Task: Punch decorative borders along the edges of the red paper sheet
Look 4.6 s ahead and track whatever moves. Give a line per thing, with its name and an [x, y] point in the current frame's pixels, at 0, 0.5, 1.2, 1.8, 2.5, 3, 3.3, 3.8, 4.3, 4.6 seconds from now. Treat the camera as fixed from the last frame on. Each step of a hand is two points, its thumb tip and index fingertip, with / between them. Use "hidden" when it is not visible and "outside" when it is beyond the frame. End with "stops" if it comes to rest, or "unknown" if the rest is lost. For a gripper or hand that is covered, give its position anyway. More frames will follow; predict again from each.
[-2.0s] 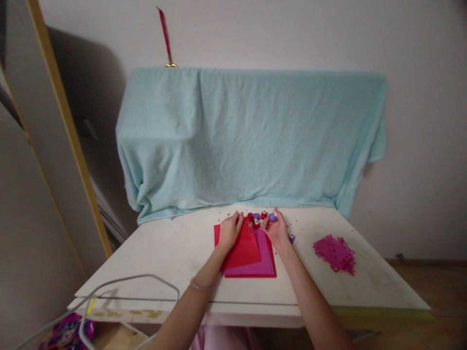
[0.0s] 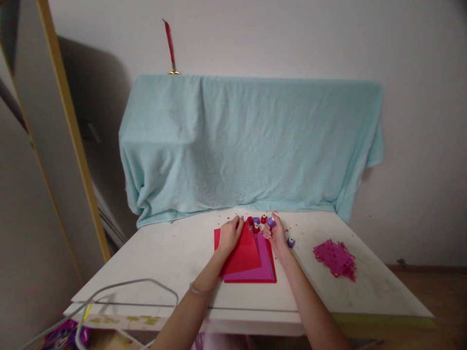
purple craft punch: [271, 222] [268, 224] [265, 226] stops

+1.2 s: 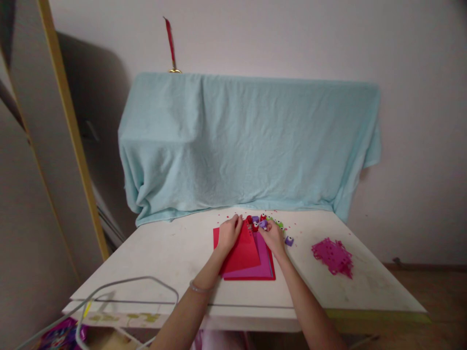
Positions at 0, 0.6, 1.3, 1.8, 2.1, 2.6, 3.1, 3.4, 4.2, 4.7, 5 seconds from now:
green craft punch: hidden [268, 220] [268, 220] [268, 220] [268, 221] [269, 224] [269, 224] [269, 212] [252, 225] stops
right hand: [260, 227]/[264, 228] [261, 226]/[266, 233] [278, 218]/[276, 220] [270, 225]/[268, 215] [267, 227]/[266, 215] [269, 227]/[270, 219] [269, 223]/[270, 222] [269, 216]/[272, 213] [253, 229]/[253, 222] stops

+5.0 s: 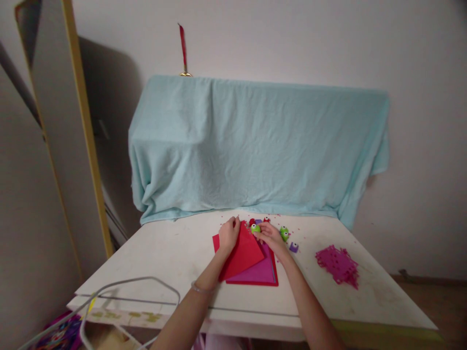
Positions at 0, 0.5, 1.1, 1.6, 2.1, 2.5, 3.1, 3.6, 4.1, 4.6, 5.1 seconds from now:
green craft punch: [255, 228] [255, 229] [255, 228] [255, 230] [253, 234] [253, 237] stops
right hand: [256, 233]/[258, 227] [255, 234]/[258, 228] [255, 234]/[258, 228] [255, 236]/[257, 228] [255, 239]/[254, 231] [252, 241]/[252, 234] [251, 243]/[251, 234] [251, 243]/[251, 235] stops

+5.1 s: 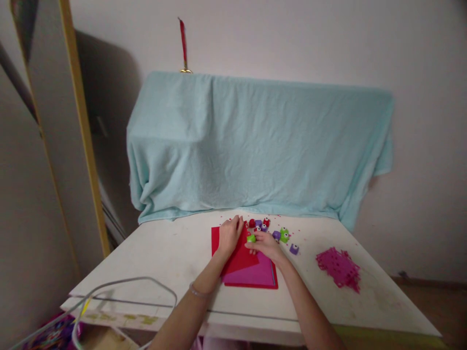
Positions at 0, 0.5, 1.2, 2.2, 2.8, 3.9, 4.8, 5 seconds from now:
red paper sheet: [236, 249] [237, 249] [237, 250] [254, 210] [253, 212] stops
green craft punch: [251, 238] [252, 237] [252, 237] [270, 223] [267, 224] [266, 222] [280, 224] [280, 225]
left hand: [242, 220]/[240, 224] [242, 220]/[241, 225] [242, 220]/[240, 224] [265, 233]/[262, 221] [261, 231]/[261, 223] [255, 226]/[256, 222] stops
right hand: [248, 245]/[249, 238] [246, 243]/[249, 237] [246, 243]/[249, 237] [272, 222]/[266, 222] [268, 224]/[268, 223] [269, 223]/[267, 218] [286, 219]/[275, 224] [286, 219]/[277, 225]

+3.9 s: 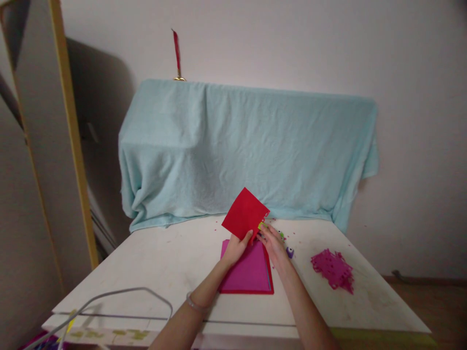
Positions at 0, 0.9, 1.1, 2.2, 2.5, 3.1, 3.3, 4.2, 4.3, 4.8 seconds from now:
green craft punch: [261, 227] [275, 228] [275, 229] [271, 227] [266, 228] [260, 229] stops
right hand: [263, 227]/[262, 222] [281, 223]/[270, 228] [281, 223]/[271, 228] [276, 221]/[267, 229] [268, 222]/[266, 229] [265, 224]/[259, 230] [264, 225]/[260, 229] [262, 225]/[259, 228] [261, 226]/[259, 228] [257, 228]/[257, 229]

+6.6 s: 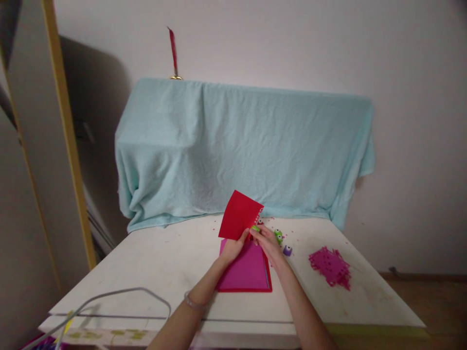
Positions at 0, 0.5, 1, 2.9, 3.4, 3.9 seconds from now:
red paper sheet: [240, 215] [243, 215] hidden [249, 219] stops

